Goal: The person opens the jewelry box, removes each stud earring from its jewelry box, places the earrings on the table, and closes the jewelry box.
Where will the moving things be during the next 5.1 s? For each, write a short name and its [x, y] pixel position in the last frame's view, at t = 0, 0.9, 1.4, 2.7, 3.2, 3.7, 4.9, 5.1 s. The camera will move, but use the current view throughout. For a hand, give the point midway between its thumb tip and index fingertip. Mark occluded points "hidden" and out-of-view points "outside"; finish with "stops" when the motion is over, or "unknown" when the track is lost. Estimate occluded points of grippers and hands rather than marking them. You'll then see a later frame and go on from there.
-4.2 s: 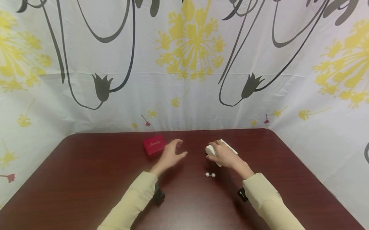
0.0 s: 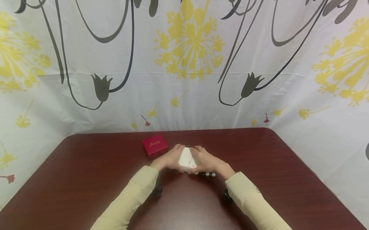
white jewelry box lid: [188, 157] [184, 166] [183, 171] [183, 180] stops
white jewelry box base with black insert: [188, 163] [184, 171] [183, 176] [183, 183] stops
left hand: [188, 159] [181, 168] [179, 172] [176, 181] stops
right hand: [193, 160] [190, 170] [189, 174] [190, 182] [189, 184] [185, 185] [183, 184] [182, 184]

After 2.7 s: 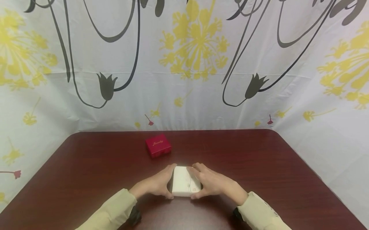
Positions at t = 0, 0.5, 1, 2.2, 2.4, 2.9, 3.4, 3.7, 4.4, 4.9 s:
right hand: [193, 182] [192, 184] [188, 184] [186, 184] stops

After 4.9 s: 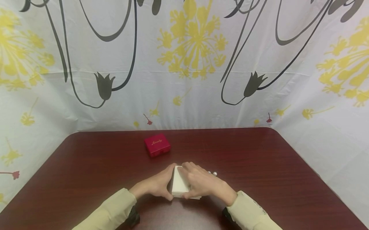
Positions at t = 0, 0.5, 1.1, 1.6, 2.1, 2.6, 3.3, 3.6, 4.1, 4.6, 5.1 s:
white jewelry box lid: [186, 180] [186, 179] [186, 180] [186, 179] [186, 180] [187, 179] [187, 178] [188, 175] [192, 167] [193, 158] [195, 155]
right hand: [183, 182] [184, 182] [194, 182] [194, 182] [194, 182] [194, 181] [195, 180] [196, 177] [199, 168] [201, 160] [202, 156]

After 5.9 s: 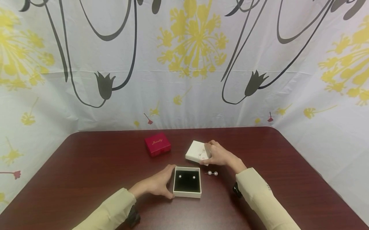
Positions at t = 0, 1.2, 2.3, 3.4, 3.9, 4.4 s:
right hand: [206, 155] [205, 155] [204, 154] [204, 152] [201, 159] [199, 167]

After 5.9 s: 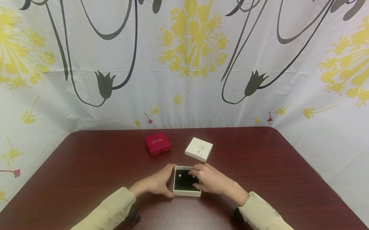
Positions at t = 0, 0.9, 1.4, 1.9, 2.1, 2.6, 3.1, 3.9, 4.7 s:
right hand: [194, 179] [197, 178] [197, 176] [198, 176] [198, 176] [199, 175] [199, 175] [199, 174] [204, 168]

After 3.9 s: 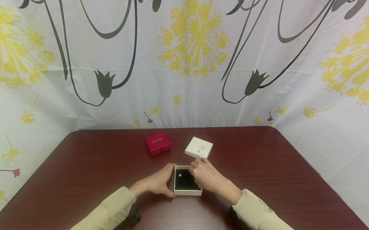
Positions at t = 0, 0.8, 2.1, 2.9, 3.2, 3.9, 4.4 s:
right hand: [199, 174] [204, 168] [224, 167] [228, 169] stops

